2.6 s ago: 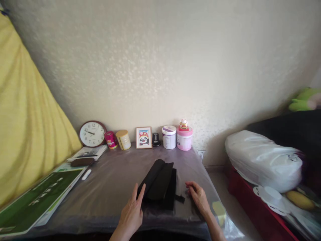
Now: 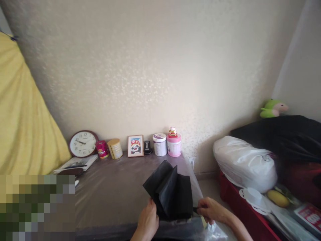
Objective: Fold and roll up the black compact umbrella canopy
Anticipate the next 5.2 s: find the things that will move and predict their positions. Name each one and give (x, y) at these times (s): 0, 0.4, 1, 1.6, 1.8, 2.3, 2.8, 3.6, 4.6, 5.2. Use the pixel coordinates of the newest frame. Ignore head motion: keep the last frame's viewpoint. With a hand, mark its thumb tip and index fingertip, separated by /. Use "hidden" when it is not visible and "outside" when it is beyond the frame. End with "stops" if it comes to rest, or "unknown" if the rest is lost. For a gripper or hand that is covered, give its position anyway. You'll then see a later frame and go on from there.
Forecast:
black compact umbrella: (170, 191) (174, 193) (175, 195) (172, 196) (172, 195) (172, 195) (174, 197) (170, 194) stops
left hand: (153, 217)/(156, 197) (155, 221)/(157, 195) (157, 226)/(158, 195) (159, 227)/(161, 202) (165, 222)/(165, 200) (163, 218)/(168, 197) (161, 231)/(165, 195) (161, 231)/(164, 195) (166, 222)/(166, 193) (165, 230)/(167, 196)
right hand: (201, 211)/(201, 216) (186, 177)/(182, 176) (170, 170)/(165, 171) (161, 177)/(160, 178) (161, 177)/(160, 179) (166, 172)/(165, 177) (190, 171)/(188, 171) (171, 175)/(171, 177) (161, 179)/(160, 181) (163, 183)/(160, 183)

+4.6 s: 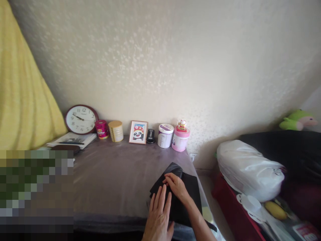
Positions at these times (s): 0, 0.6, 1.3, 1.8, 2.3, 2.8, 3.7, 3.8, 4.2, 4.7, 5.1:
left hand: (168, 222)/(171, 192) (164, 227)/(170, 193) (161, 226)/(170, 193) (160, 224)/(170, 193) (160, 226)/(169, 193) (163, 223)/(166, 199) (160, 222)/(164, 197) (163, 221)/(164, 197) (166, 220)/(169, 192) (164, 225)/(166, 193) (159, 227)/(166, 192)
right hand: (167, 176)/(164, 177) (167, 180)/(164, 179) (180, 164)/(177, 165) (197, 188)/(196, 188) (187, 180)/(185, 177) (169, 172)/(169, 169) (165, 175)/(163, 174) (166, 176)/(162, 175) (165, 177)/(161, 177) (165, 184)/(160, 184) (169, 171)/(165, 172)

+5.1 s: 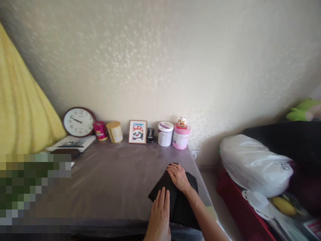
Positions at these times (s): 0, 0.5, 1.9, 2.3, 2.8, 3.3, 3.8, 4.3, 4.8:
left hand: (161, 230)/(168, 193) (160, 227)/(168, 192) (160, 225)/(167, 192) (163, 223)/(168, 192) (164, 226)/(167, 195) (170, 218)/(175, 200) (169, 219)/(172, 193) (163, 220)/(169, 193) (163, 223)/(168, 192)
right hand: (170, 171)/(166, 171) (178, 163)/(176, 162) (195, 175)/(193, 181) (181, 164)/(179, 165) (171, 167)/(170, 167) (170, 169)/(167, 171) (169, 170)/(166, 173) (167, 180)/(162, 182) (173, 163)/(170, 161)

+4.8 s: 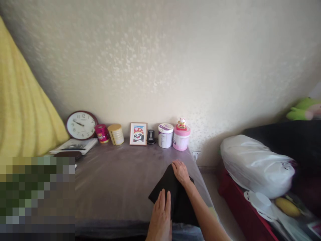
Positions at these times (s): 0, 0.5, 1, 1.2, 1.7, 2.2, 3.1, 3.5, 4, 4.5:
left hand: (164, 225)/(169, 194) (166, 223)/(169, 193) (161, 227)/(167, 193) (161, 226)/(166, 193) (161, 226)/(167, 193) (162, 228)/(167, 194) (160, 222)/(159, 200) (168, 218)/(174, 200) (163, 224)/(169, 194) (160, 226)/(167, 193)
right hand: (174, 164)/(170, 163) (186, 167)/(184, 165) (195, 179)/(193, 181) (193, 175)/(191, 178) (192, 178)/(194, 186) (181, 167)/(180, 170) (168, 170)/(167, 171) (168, 170)/(167, 173) (168, 170)/(166, 174) (165, 181)/(161, 183)

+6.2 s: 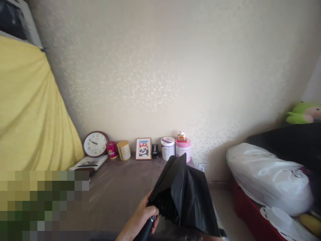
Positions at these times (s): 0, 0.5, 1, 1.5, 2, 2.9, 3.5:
black compact umbrella: (180, 194) (175, 198) (181, 202) stops
left hand: (157, 211)/(162, 191) (167, 222)/(163, 200) (165, 233)/(163, 201) (165, 235)/(166, 202) (166, 236)/(166, 204) (176, 232)/(175, 206) (169, 235)/(174, 207)

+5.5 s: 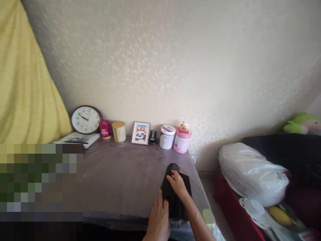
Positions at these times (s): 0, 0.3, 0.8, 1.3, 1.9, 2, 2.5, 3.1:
left hand: (162, 222)/(166, 201) (162, 220)/(161, 192) (162, 214)/(162, 201) (163, 214)/(167, 191) (167, 213)/(167, 190) (168, 213)/(167, 190) (166, 217)/(166, 190) (160, 223)/(165, 191)
right hand: (169, 176)/(169, 171) (167, 176)/(166, 174) (165, 178)/(163, 183) (165, 183)/(160, 185) (172, 164)/(169, 164) unknown

